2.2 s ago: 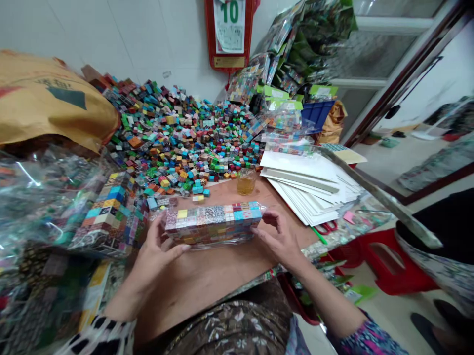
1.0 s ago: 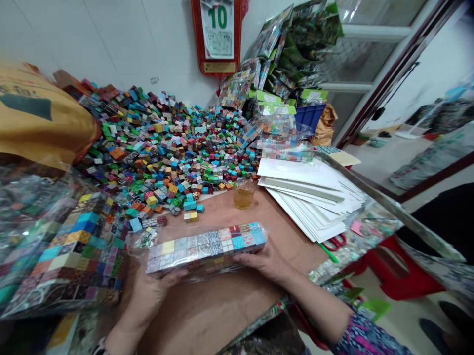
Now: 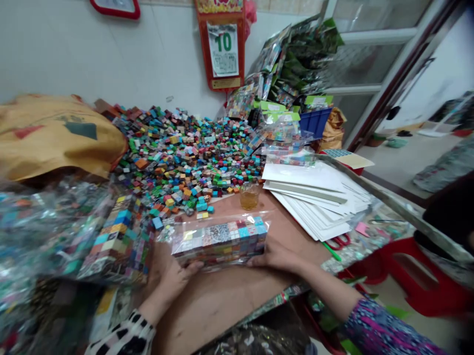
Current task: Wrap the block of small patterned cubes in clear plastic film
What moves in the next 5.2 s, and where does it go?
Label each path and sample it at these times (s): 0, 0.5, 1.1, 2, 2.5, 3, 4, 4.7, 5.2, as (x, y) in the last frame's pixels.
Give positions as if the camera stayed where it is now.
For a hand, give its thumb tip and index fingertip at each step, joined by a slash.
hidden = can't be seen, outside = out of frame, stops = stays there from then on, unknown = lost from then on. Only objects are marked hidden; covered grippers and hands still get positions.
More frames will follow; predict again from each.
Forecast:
left hand: (202, 260)/(197, 242) (199, 253)/(188, 235) (203, 259)/(193, 239) (202, 264)/(194, 233) (204, 264)/(196, 242) (202, 265)/(198, 246) (204, 271)/(199, 243) (205, 271)/(199, 237) unknown
right hand: (249, 266)/(243, 240) (244, 247)/(249, 225) (241, 255)/(240, 245) (245, 265)/(241, 248) (247, 259)/(245, 242) (268, 227)/(265, 201) (178, 244)/(179, 246) (168, 243)/(175, 247) (182, 269)/(172, 231)

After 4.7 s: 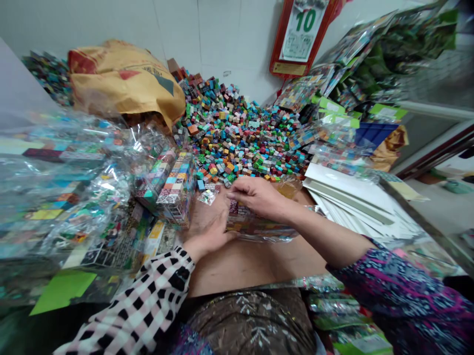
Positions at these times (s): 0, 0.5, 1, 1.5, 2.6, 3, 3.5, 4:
right hand: (228, 196)/(233, 201) (231, 222)/(227, 189) (235, 216)/(229, 184) (256, 213)/(247, 185) (315, 219)/(315, 201) (313, 221)/(316, 208) (306, 222)/(305, 207) (306, 222)/(302, 204)

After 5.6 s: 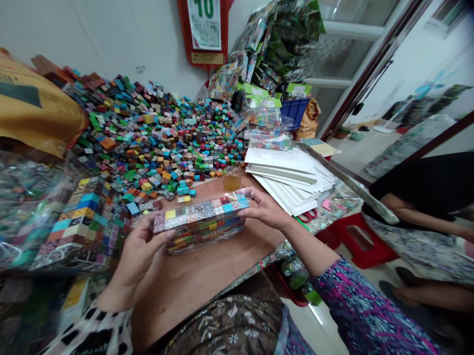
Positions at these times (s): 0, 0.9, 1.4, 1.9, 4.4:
left hand: (173, 230)/(164, 212) (175, 231)/(168, 218) (169, 225)/(164, 210) (173, 228)/(165, 216) (180, 236)/(174, 222)
right hand: (240, 214)/(236, 198) (238, 216)/(236, 196) (242, 209)/(235, 197) (239, 214)/(235, 195) (247, 211)/(243, 214)

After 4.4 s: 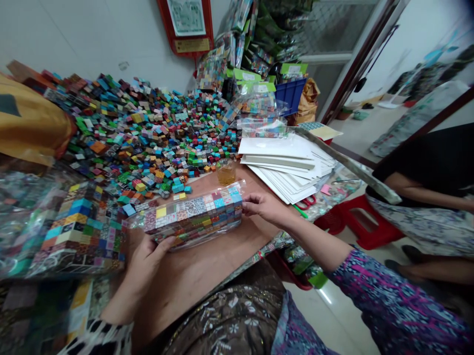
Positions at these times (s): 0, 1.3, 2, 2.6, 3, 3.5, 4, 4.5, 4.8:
plastic-wrapped block of patterned cubes: (196, 219) (196, 219) (209, 219) (210, 219) (207, 220) stops
right hand: (240, 204)/(237, 207) (242, 210)/(242, 214) (243, 214)/(246, 219) (244, 217)/(245, 219) (243, 215)/(246, 219) stops

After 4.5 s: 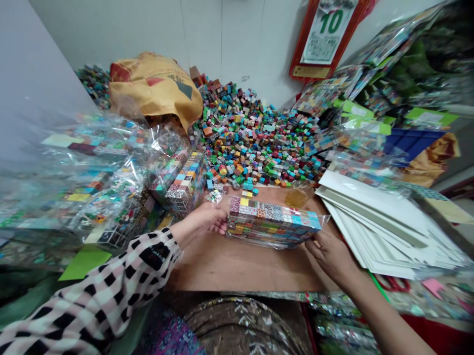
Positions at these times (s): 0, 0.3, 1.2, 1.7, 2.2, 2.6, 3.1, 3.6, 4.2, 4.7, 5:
right hand: (307, 238)/(306, 245) (308, 238)/(308, 245) (303, 245)/(306, 245) (243, 224)/(238, 192) (239, 227)/(238, 192) (238, 229)/(240, 193) (237, 228)/(238, 196) (238, 226)/(238, 196) (240, 226)/(237, 195) (239, 228)/(237, 193) (236, 230)/(236, 192)

